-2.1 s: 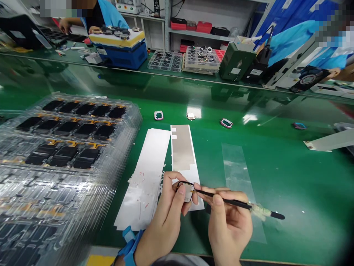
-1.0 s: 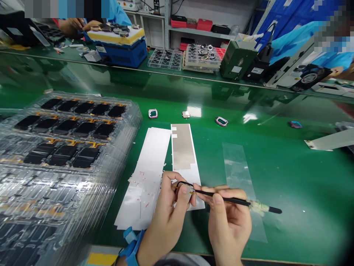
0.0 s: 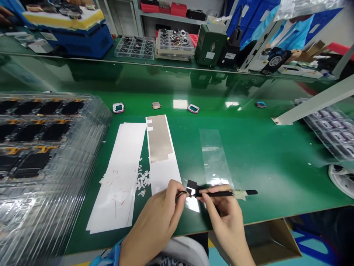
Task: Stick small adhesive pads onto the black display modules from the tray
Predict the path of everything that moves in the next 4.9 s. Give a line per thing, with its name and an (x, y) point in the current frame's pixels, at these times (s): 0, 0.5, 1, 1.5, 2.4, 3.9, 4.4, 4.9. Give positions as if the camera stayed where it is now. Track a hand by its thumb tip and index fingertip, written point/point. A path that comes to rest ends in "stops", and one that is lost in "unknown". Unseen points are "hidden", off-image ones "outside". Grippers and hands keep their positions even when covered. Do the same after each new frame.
black tweezers with taped handle: (226, 194) (226, 194) (256, 218) (228, 201) (214, 197) (211, 190) (213, 192) (213, 192)
black display module: (181, 195) (182, 196) (176, 190) (172, 184) (172, 180) stops
left hand: (183, 193)/(185, 196) (183, 196)/(185, 200) (183, 191)/(188, 192) (174, 184)/(185, 175) (167, 184)/(173, 161) (168, 182)/(173, 159) (167, 182)/(174, 160) (166, 182)/(175, 162)
right hand: (204, 195)/(204, 193) (204, 195)/(206, 194) (226, 206)/(237, 212) (197, 192)/(204, 196) (186, 187)/(190, 191) (186, 183)/(191, 185) stops

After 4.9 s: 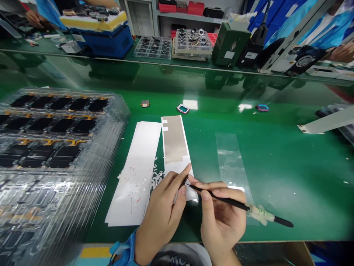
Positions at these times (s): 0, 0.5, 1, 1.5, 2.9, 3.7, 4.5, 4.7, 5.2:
black tweezers with taped handle: (239, 205) (239, 208) (241, 209) (238, 208) (215, 96) (210, 213) (171, 204) (174, 199) (169, 199)
black display module: (184, 183) (184, 182) (183, 185) (183, 184) (177, 93) stops
black display module: (12, 155) (12, 155) (12, 155) (12, 155) outside (157, 245) (150, 188) (152, 189) (148, 185)
left hand: (183, 186)/(193, 165) (183, 186)/(193, 164) (183, 186)/(194, 166) (182, 185)/(192, 164) outside/(6, 150) (152, 236)/(157, 244) (153, 186)/(161, 182) (156, 187)/(162, 187) (154, 182)/(158, 183)
right hand: (206, 192)/(215, 195) (203, 193)/(211, 198) (207, 193)/(215, 197) (202, 193)/(209, 196) (217, 82)/(210, 92) (178, 192)/(170, 185) (165, 184)/(154, 176) (167, 181)/(160, 180) (164, 180)/(157, 178)

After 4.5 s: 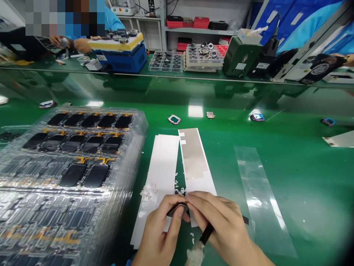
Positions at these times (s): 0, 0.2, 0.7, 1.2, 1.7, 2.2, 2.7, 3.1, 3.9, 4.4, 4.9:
black tweezers with taped handle: (207, 233) (206, 225) (200, 224) (198, 225) (202, 214) (213, 202) (210, 203) (209, 205) (209, 202) (206, 199) (232, 165)
black display module: (178, 210) (179, 211) (175, 207) (177, 208) (166, 209) (176, 213) (177, 213) (177, 213) (177, 212) (178, 211) (201, 212)
left hand: (180, 207)/(187, 203) (184, 209)/(189, 208) (180, 203)/(184, 203) (182, 204)/(185, 204) (169, 201)/(168, 208) (181, 206)/(180, 209) (179, 206)/(180, 207) (178, 202)/(179, 207) (184, 205)/(182, 206) (183, 206)/(179, 211) (200, 213)/(206, 216)
right hand: (194, 207)/(185, 198) (195, 202)/(188, 202) (191, 201)/(184, 199) (191, 201)/(185, 199) (190, 201)/(193, 210) (183, 207)/(186, 213) (183, 203)/(184, 212) (183, 203)/(186, 213) (184, 203)/(186, 212) (185, 198)/(186, 209) (212, 170)/(215, 170)

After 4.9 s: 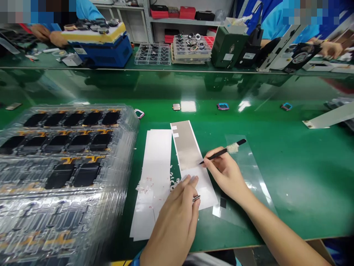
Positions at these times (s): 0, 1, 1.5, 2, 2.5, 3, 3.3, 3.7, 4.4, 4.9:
black tweezers with taped handle: (222, 152) (259, 183) (244, 205) (242, 207) (243, 208) (242, 207) (241, 205) (238, 201) (292, 202) (281, 214)
black display module: (195, 198) (187, 194) (186, 197) (184, 198) (185, 198) (184, 198) (185, 199) (183, 199) (208, 212) (224, 221)
left hand: (195, 199)/(201, 202) (190, 190)/(192, 188) (182, 190)/(182, 187) (181, 189)/(182, 190) (181, 191)/(182, 190) (180, 190)/(182, 191) (182, 190)/(182, 191) (189, 192)/(180, 193) unknown
right hand: (205, 159)/(207, 158) (226, 180)/(234, 179) (216, 197)/(222, 201) (213, 199)/(218, 201) (213, 199)/(219, 202) (213, 198)/(218, 201) (212, 197)/(218, 199) (210, 197)/(215, 199) (271, 194)/(267, 192) (254, 208)/(253, 207)

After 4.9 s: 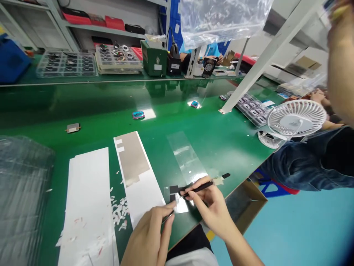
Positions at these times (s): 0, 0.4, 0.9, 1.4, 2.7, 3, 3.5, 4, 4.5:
black tweezers with taped handle: (206, 185) (198, 183) (197, 181) (200, 179) (183, 204) (179, 202) (183, 204) stops
black display module: (168, 216) (172, 216) (172, 216) (172, 215) (135, 217) (139, 208) (139, 208) stops
left hand: (168, 218)/(171, 213) (169, 219)/(177, 216) (168, 217)/(177, 211) (169, 217)/(178, 210) (143, 209)/(145, 188) (141, 209)/(141, 182) (141, 214)/(139, 184) (142, 213)/(139, 184) (142, 210)/(142, 181)
right hand: (190, 190)/(190, 190) (183, 188)/(182, 188) (181, 187)/(182, 187) (185, 183)/(188, 183) (164, 211)/(168, 207) (157, 206)/(159, 206) stops

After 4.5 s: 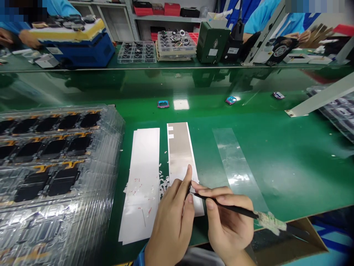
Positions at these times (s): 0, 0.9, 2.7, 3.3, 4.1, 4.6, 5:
black tweezers with taped handle: (248, 214) (250, 214) (227, 164) (225, 147) (222, 148) (221, 149) (212, 204)
black display module: (188, 190) (189, 193) hidden (171, 95) (151, 100) stops
black display module: (32, 186) (32, 186) (32, 186) (32, 186) (20, 191) (126, 186) (173, 196)
left hand: (188, 194)/(191, 167) (189, 194)/(194, 168) (6, 169)/(18, 182) (174, 101)/(172, 98) (41, 175)/(37, 169) (130, 169)/(126, 186) (176, 191)/(185, 199)
right hand: (212, 199)/(220, 202) (215, 201)/(224, 205) (210, 165)/(212, 165) (208, 151)/(207, 153) (202, 159)/(205, 153) (204, 159)/(204, 156) (195, 188)/(189, 188)

